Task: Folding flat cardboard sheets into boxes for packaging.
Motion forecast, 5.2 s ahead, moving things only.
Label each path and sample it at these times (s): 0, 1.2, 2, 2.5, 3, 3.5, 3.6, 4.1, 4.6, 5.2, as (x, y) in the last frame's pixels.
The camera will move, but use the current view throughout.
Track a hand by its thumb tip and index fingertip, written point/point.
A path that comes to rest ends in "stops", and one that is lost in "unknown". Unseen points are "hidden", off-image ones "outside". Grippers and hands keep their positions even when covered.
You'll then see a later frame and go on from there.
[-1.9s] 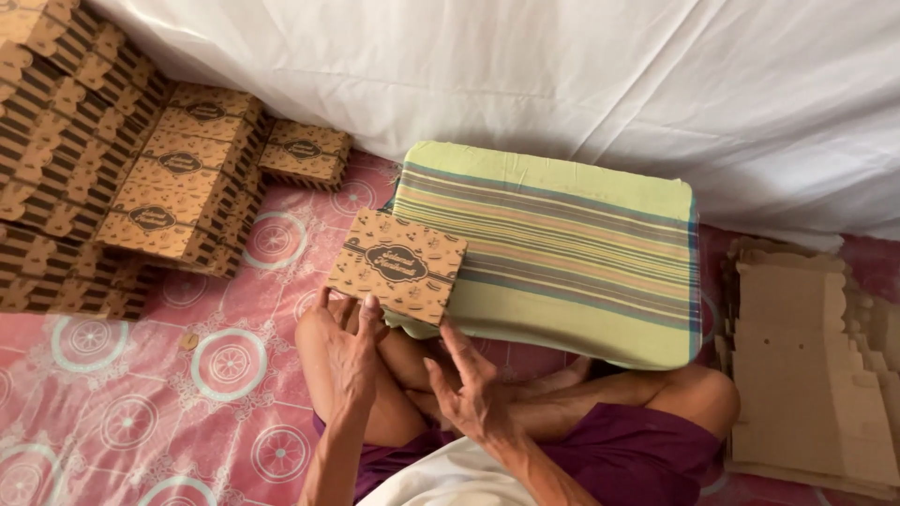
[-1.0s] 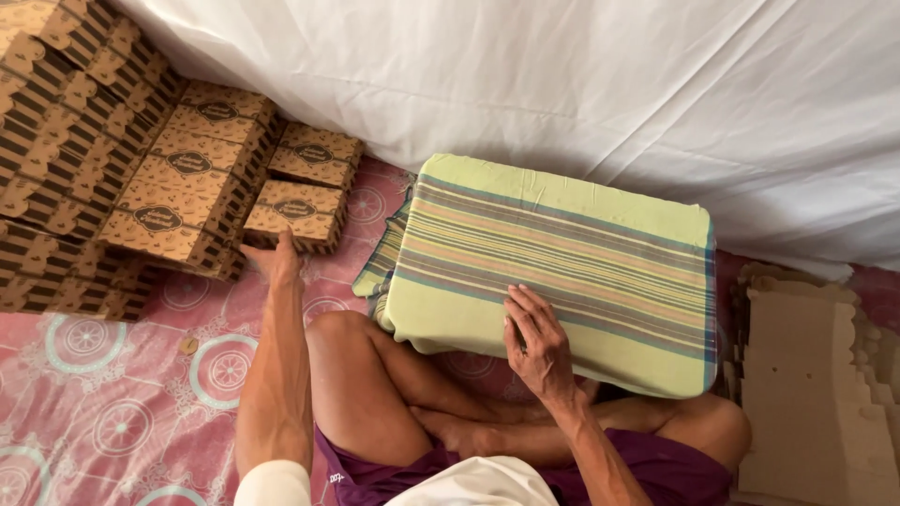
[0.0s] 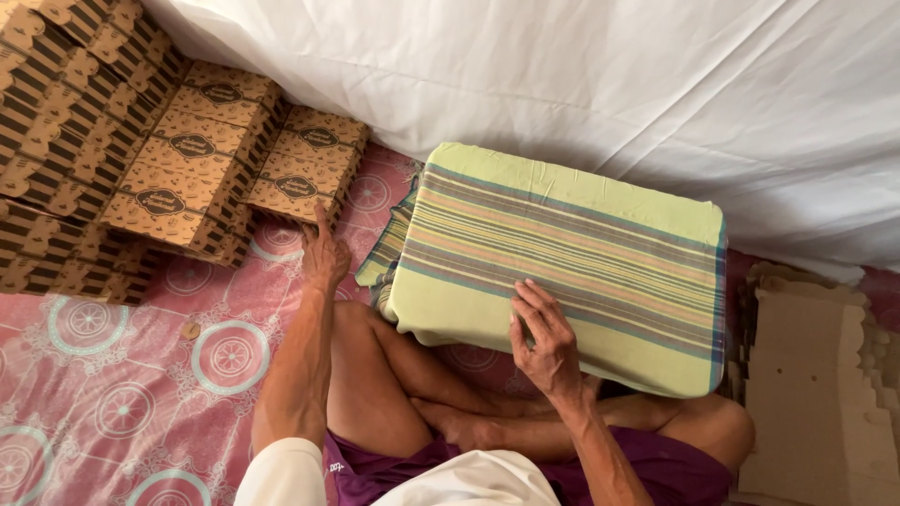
assembled printed cardboard box: (297, 188) (321, 190) stops
flat printed cardboard box blank: (807, 396) (807, 396) (837, 410) (840, 399) (825, 396) (851, 387) (863, 380) (864, 381) (857, 383) (874, 397)
flat printed cardboard box blank: hidden hidden hidden hidden hidden hidden (833, 378) (821, 376) (827, 375) (800, 367)
left hand: (342, 240)/(317, 203) (373, 258)/(368, 264) (376, 259)/(370, 267) (377, 259)/(371, 264) (375, 263)/(370, 269) (375, 263)/(368, 270) (376, 260)/(369, 267) (462, 256)/(464, 242) (794, 420)/(833, 400) (809, 427)/(822, 422)
right hand: (513, 313)/(509, 300) (772, 443)/(777, 436) (810, 442)/(813, 452) (877, 438)/(881, 445) (839, 441)/(839, 437) (890, 427)/(897, 432) outside (877, 430)/outside (869, 429)/(886, 429) outside

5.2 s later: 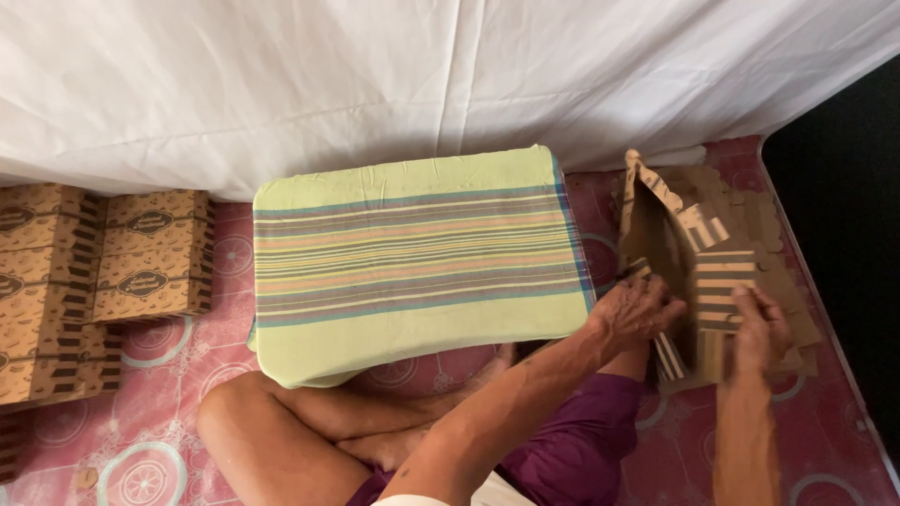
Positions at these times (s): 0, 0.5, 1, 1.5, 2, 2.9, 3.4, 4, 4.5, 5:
flat printed cardboard box blank: (706, 260) (759, 258) (553, 266) (439, 269) (397, 272) (380, 233) (374, 231) (368, 225) (370, 228) (372, 233)
flat printed cardboard box blank: (641, 260) (647, 284) (630, 286) stops
left hand: (661, 310)/(669, 301) (645, 321)/(652, 310) (506, 280)/(510, 272) (400, 380)/(391, 350) (295, 323)/(300, 317) (227, 227)/(236, 202) (241, 238)/(230, 202) (146, 218)/(176, 187) (292, 211)/(283, 206) (333, 203)/(318, 202)
right hand: (743, 292)/(752, 289) (832, 290)/(843, 290) (551, 297)/(556, 280) (387, 289)/(407, 243) (507, 225)/(505, 208) (565, 123)/(546, 107) (529, 121)/(508, 137) (520, 165)/(516, 147) (519, 179)/(518, 155) (512, 190)/(508, 174)

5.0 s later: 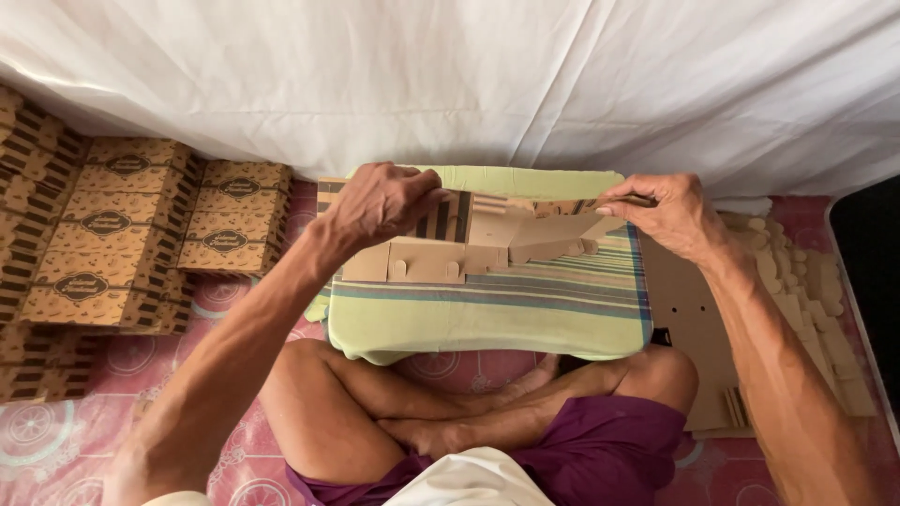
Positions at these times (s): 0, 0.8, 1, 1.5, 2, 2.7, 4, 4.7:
flat printed cardboard box blank: (471, 231) (474, 241) (473, 248) (475, 270) (475, 275) (475, 270) (476, 271) (480, 278)
left hand: (441, 197)/(425, 195) (472, 223)/(443, 216) (470, 230)/(451, 221) (464, 279)/(459, 276) (467, 301)/(471, 290) (404, 289)/(413, 262) (372, 302)/(403, 268) (476, 303)/(459, 261)
right hand: (607, 212)/(605, 197) (611, 239)/(598, 226) (607, 245)/(601, 236) (594, 301)/(578, 285) (588, 311)/(570, 297) (586, 312)/(572, 297) stops

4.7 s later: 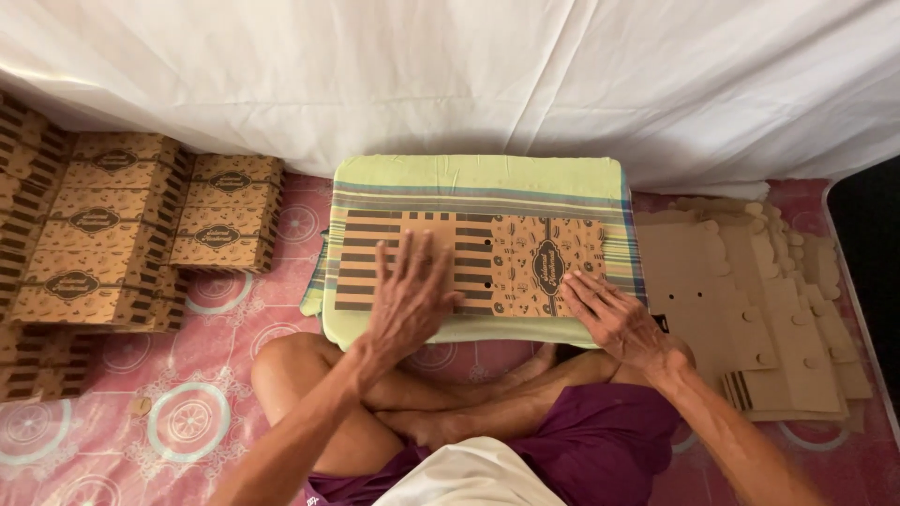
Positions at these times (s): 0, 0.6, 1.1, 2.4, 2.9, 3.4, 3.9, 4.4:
left hand: (466, 290)/(449, 248) (483, 283)/(472, 238) (482, 284)/(471, 237) (505, 281)/(497, 242) (352, 288)/(331, 247) (492, 303)/(507, 265) (459, 309)/(460, 264) (338, 302)/(325, 262)
right hand: (579, 302)/(560, 285) (600, 306)/(583, 288) (554, 301)/(551, 267) (534, 257)/(535, 222) (531, 269)/(534, 228) (537, 269)/(541, 227) stops

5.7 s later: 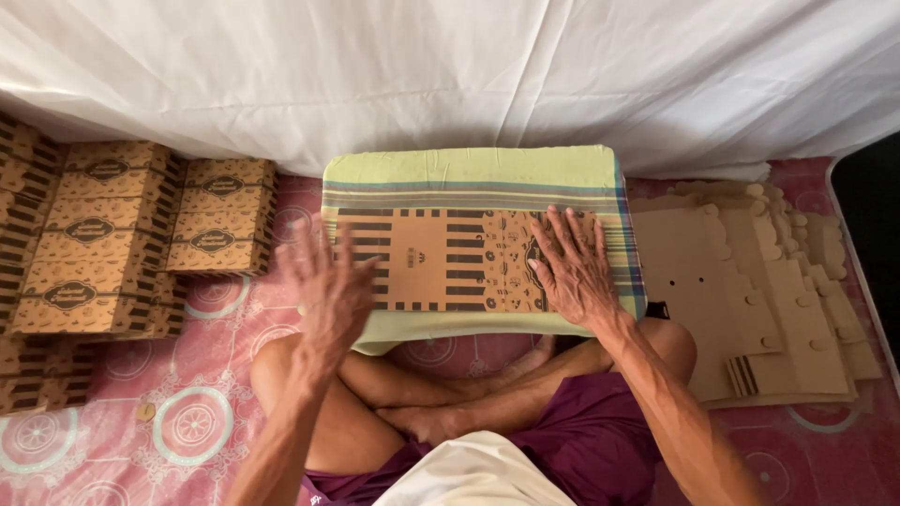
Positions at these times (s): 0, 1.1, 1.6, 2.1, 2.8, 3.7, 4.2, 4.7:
left hand: (382, 257)/(346, 220) (362, 243)/(345, 207) (420, 245)/(419, 205) (412, 247)/(416, 205) unknown
right hand: (533, 261)/(531, 221) (533, 259)/(533, 221) (475, 263)/(479, 221) (493, 257)/(500, 215) (589, 259)/(594, 214) (482, 324)/(502, 268) (491, 312)/(503, 273) (490, 241)/(500, 213)

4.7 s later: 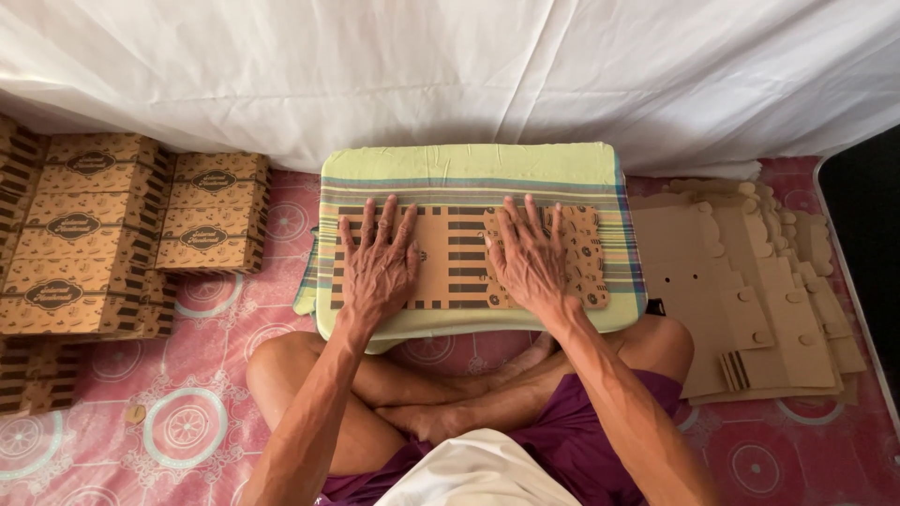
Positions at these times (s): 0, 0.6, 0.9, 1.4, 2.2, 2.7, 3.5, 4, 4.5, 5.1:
left hand: (413, 245)/(415, 207) (458, 256)/(454, 216) (485, 261)/(477, 222) (384, 265)/(370, 225) (456, 244)/(444, 204) (363, 251)/(344, 209) (562, 291)/(544, 249) (367, 288)/(345, 251) (482, 289)/(465, 249) (492, 207)/(475, 169)
right hand: (489, 239)/(498, 211) (490, 243)/(498, 205) (494, 245)/(501, 205) (483, 261)/(500, 208) (505, 247)/(506, 206) (539, 256)/(553, 211) (557, 251)/(559, 212) (556, 250)/(558, 213) (556, 252)/(559, 215) (565, 249)/(562, 212)

